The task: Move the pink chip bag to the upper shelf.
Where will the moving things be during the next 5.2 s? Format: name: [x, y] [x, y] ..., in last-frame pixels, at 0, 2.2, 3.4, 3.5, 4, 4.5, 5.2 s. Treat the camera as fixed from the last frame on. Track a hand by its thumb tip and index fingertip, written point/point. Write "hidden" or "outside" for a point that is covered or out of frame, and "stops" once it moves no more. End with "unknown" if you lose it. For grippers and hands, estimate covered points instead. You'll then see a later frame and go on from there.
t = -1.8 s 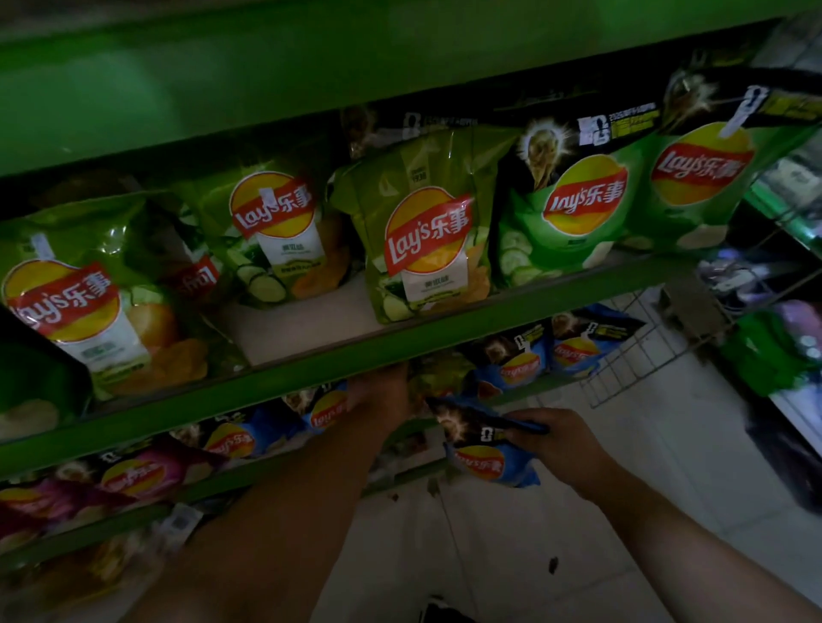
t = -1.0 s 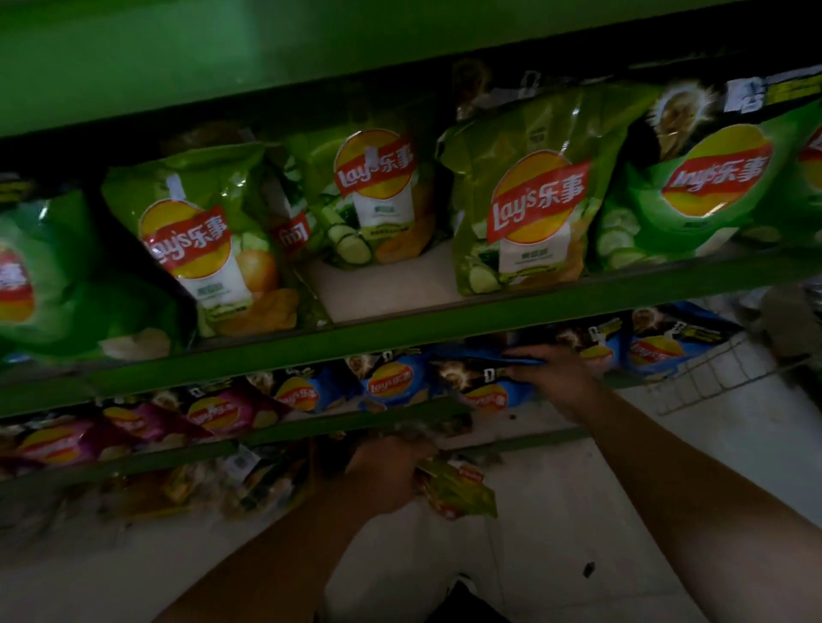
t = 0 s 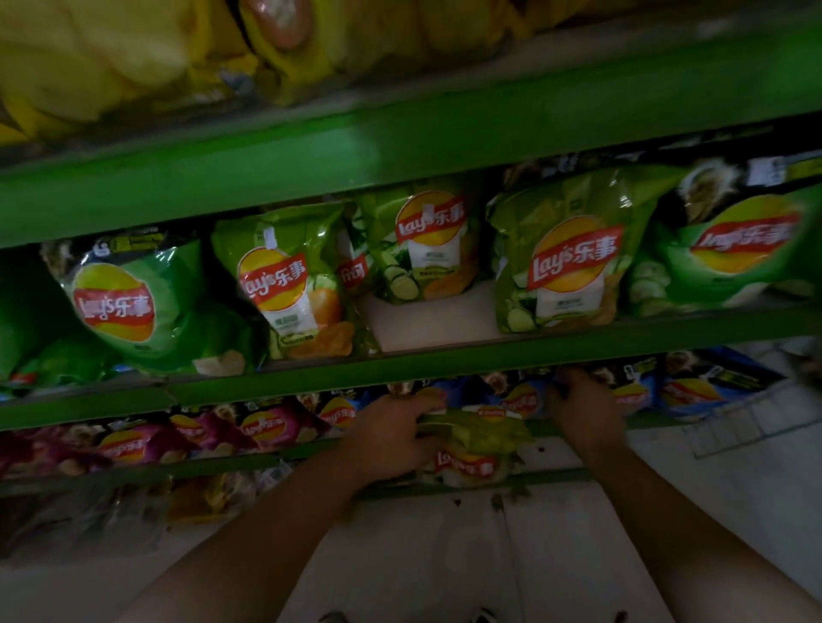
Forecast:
left hand: [446, 435]/[450, 402] outside unknown
right hand: [553, 383]/[555, 381] [134, 315]/[18, 263] unknown

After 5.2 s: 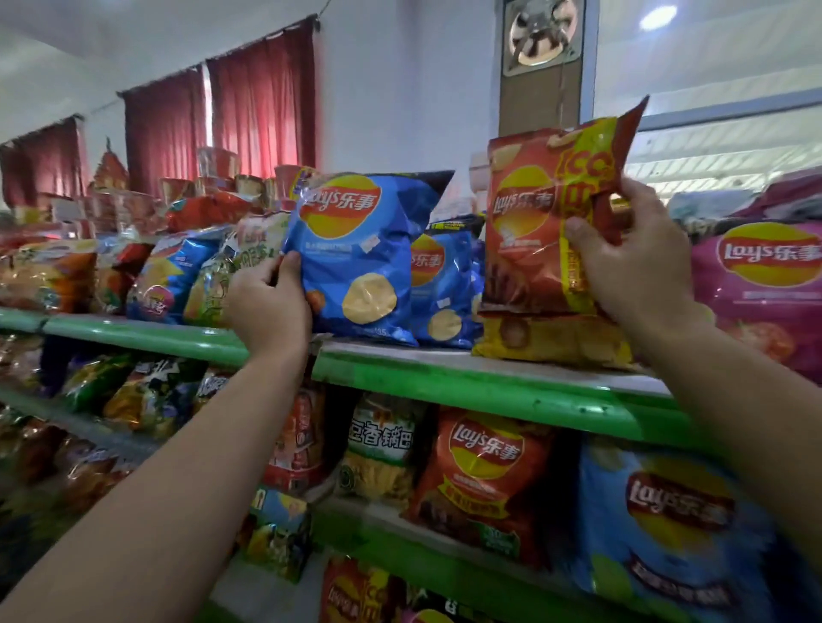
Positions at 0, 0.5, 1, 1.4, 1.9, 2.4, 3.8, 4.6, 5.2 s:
large blue Lay's bag: [360, 254] [410, 280] [417, 279] stops
red Lay's bag with yellow stripe: [552, 221] [650, 244] [461, 444] outside outside outside outside stops
pink Lay's bag with black top: outside outside outside outside outside outside [563, 539] outside [821, 290]
left hand: [289, 249]/[308, 280] [368, 289]/[360, 307] [331, 395]/[324, 372] outside outside outside [551, 541]/[506, 494] [675, 341]/[627, 279] outside/[718, 248]
right hand: [569, 215]/[603, 175] [686, 235]/[703, 202] [494, 462]/[507, 412] outside/[532, 611] outside outside outside/[609, 525] outside outside

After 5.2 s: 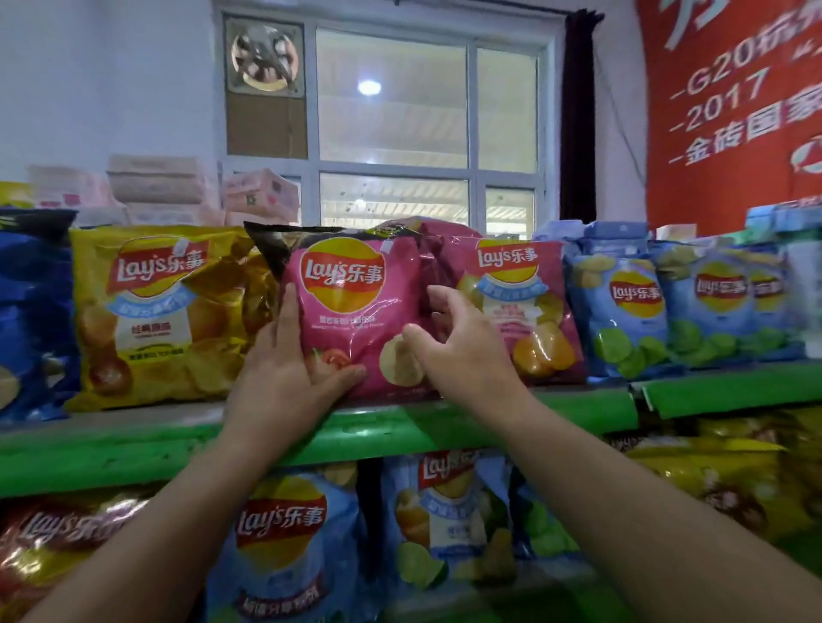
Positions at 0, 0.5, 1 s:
pink Lay's bag with black top: [349, 312] [364, 312] [365, 319]
left hand: [364, 366]/[285, 277] [380, 370]/[299, 277] [374, 372]/[297, 292]
right hand: [402, 321]/[421, 284] [484, 356]/[506, 290] [498, 368]/[516, 305]

